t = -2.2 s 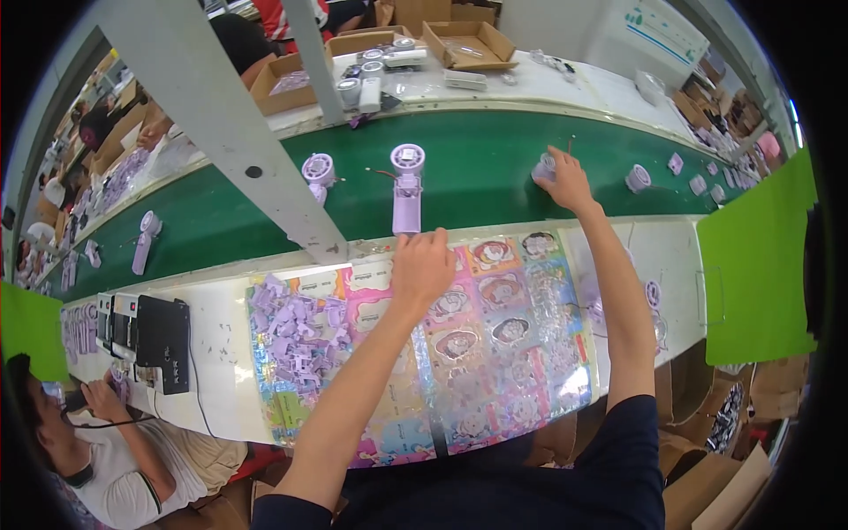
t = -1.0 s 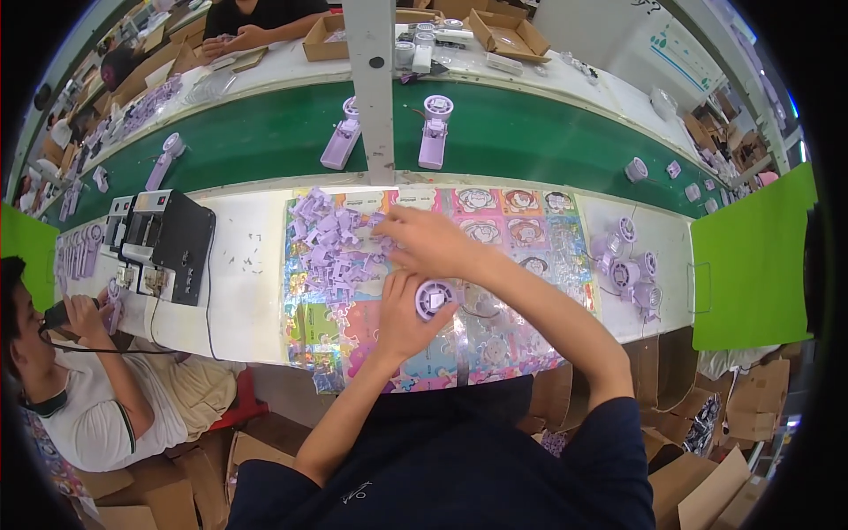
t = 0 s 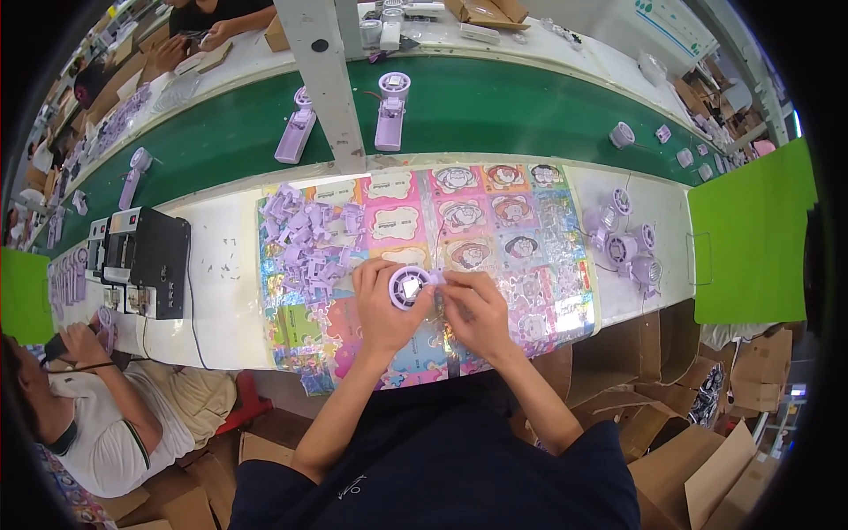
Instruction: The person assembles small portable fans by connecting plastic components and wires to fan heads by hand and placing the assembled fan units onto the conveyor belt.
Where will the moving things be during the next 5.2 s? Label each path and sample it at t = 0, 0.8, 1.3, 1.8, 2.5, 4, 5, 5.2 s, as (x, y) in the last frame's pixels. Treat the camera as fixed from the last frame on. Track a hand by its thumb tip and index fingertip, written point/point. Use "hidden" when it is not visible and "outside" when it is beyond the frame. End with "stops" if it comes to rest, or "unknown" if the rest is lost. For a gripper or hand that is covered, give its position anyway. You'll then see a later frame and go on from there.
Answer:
round lilac fan head with wires: (409, 286) (403, 308) (399, 317) (489, 265) (567, 199) stops
round lilac fan head with wires: (621, 135) (621, 135) (621, 135) (621, 135) (599, 131) (403, 276) (460, 304) (463, 310)
small lilac plastic connector: (436, 280) (432, 296) (424, 309) (506, 239) hidden hidden hidden hidden
small lilac plastic connector: hidden hidden hidden hidden hidden (436, 204) (449, 287) (447, 293)
left hand: (429, 289)/(406, 271) (419, 310)/(408, 280) (416, 311)/(417, 300) (427, 273)/(425, 258) (426, 282)/(428, 275) (435, 282)/(418, 239) (439, 293)/(435, 279) (434, 295)/(434, 283)
right hand: (445, 296)/(445, 283) (432, 305)/(439, 285) (423, 320)/(424, 300) (512, 232)/(509, 221) (601, 139)/(604, 116) (440, 216)/(441, 188) (448, 297)/(451, 275) (444, 302)/(448, 282)

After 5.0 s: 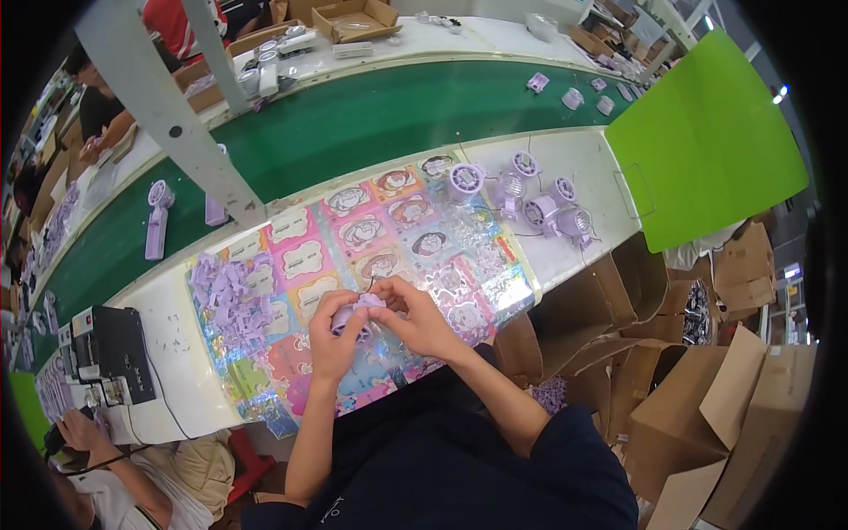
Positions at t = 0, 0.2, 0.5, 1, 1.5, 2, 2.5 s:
round lilac fan head with wires: (350, 322) (351, 327) (357, 328) (478, 234) (474, 225) (474, 225) (469, 232)
small lilac plastic connector: (370, 303) (370, 309) (377, 315) (499, 228) (497, 228) (497, 227) (490, 227)
right hand: (371, 313)/(369, 292) (368, 319)/(367, 298) (377, 324)/(376, 305) (498, 223)/(495, 221) (493, 237)/(502, 227) stops

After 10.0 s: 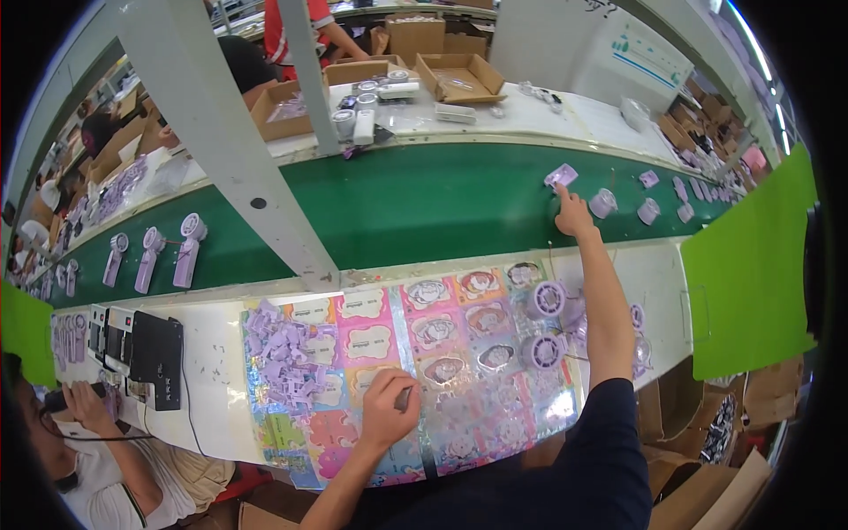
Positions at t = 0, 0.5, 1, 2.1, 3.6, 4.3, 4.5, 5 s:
round lilac fan head with wires: (543, 352) (543, 352) (546, 348) (445, 423) (440, 430) (437, 432) (433, 408) (407, 203)
lilac fan handle shell: (560, 178) (457, 236) (437, 400) (410, 432) (412, 445) (410, 440) (404, 427) (397, 243)
small lilac plastic connector: (563, 344) (563, 344) hidden (426, 432) hidden hidden (416, 425) (400, 219)
left hand: (414, 387)/(413, 383) (409, 385)/(408, 380) (441, 398)/(438, 364) (418, 426)/(419, 389) (421, 416)/(423, 392) (427, 415)/(424, 395) (422, 395)/(415, 377) (408, 220)/(398, 215)
right hand: (561, 217)/(559, 185) (477, 265)/(475, 247) (529, 351)/(540, 326) (455, 422)/(429, 398) (455, 416)/(417, 401) (460, 406)/(418, 394) (456, 378)/(457, 349) (469, 354)/(475, 352)

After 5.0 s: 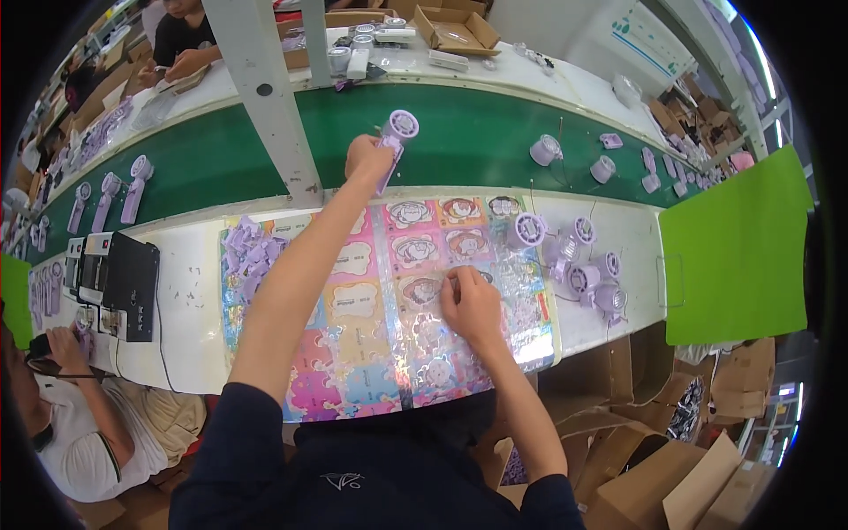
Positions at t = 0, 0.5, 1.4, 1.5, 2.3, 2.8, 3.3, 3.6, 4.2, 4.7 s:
round lilac fan head with wires: (403, 126) (357, 111) stops
round lilac fan head with wires: (545, 150) (545, 150) (528, 156) (510, 153) (390, 304) (378, 330) (375, 330) (377, 343) (364, 361) (401, 349)
lilac fan handle shell: (388, 164) (348, 156) stops
small lilac plastic connector: (394, 142) (353, 133) stops
small lilac plastic connector: hidden hidden hidden hidden hidden hidden (392, 308) (394, 314) (385, 343) (420, 327)
left hand: (396, 153)/(387, 148) (418, 200)/(420, 188) (427, 216)/(424, 215) (429, 213)/(422, 209) (392, 328)/(404, 301) (392, 334)/(384, 308) (389, 331)/(374, 307) (391, 342)/(380, 318) (374, 346)/(374, 340) (399, 334)/(400, 321)
right hand: (450, 283)/(456, 281) (453, 281)/(460, 279) (532, 164)/(531, 133) (519, 163)/(514, 133) (346, 237)/(334, 220) (360, 253)/(339, 238) (399, 323)/(395, 310) (397, 324)/(395, 307) (386, 354)/(386, 334) (429, 334)/(429, 321)

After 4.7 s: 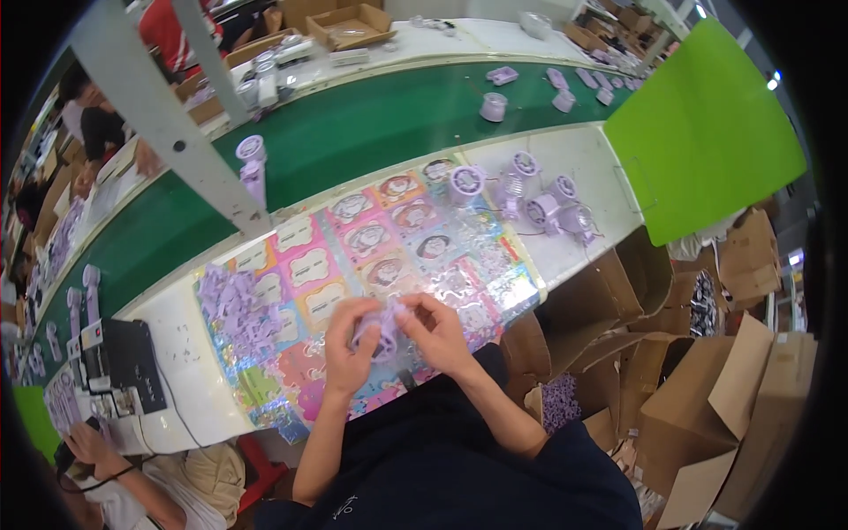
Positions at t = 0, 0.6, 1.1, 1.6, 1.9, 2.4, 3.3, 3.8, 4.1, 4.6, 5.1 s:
round lilac fan head with wires: (379, 337) (485, 223) stops
round lilac fan head with wires: (493, 107) (493, 107) (493, 107) (493, 107) (493, 107) (493, 107) (429, 125) (284, 341) (311, 379) (311, 372) (319, 359)
small lilac plastic connector: (395, 310) (504, 232) (501, 235) (502, 233) (501, 233) (502, 232) (516, 219) hidden hidden hidden hidden
small lilac plastic connector: hidden hidden hidden hidden hidden hidden hidden hidden (274, 300) (323, 296) (349, 334)
left hand: (373, 322)/(369, 310) (357, 310)/(358, 303) unknown
right hand: (401, 313)/(398, 301) (513, 231)/(513, 232) (508, 233)/(509, 233) (508, 233)/(510, 233) (507, 234)/(509, 232) (514, 232)/(515, 230) (443, 138)/(436, 109) (339, 344)/(304, 311) (287, 313)/(272, 294) (332, 311)/(312, 287) (366, 343)/(348, 318)

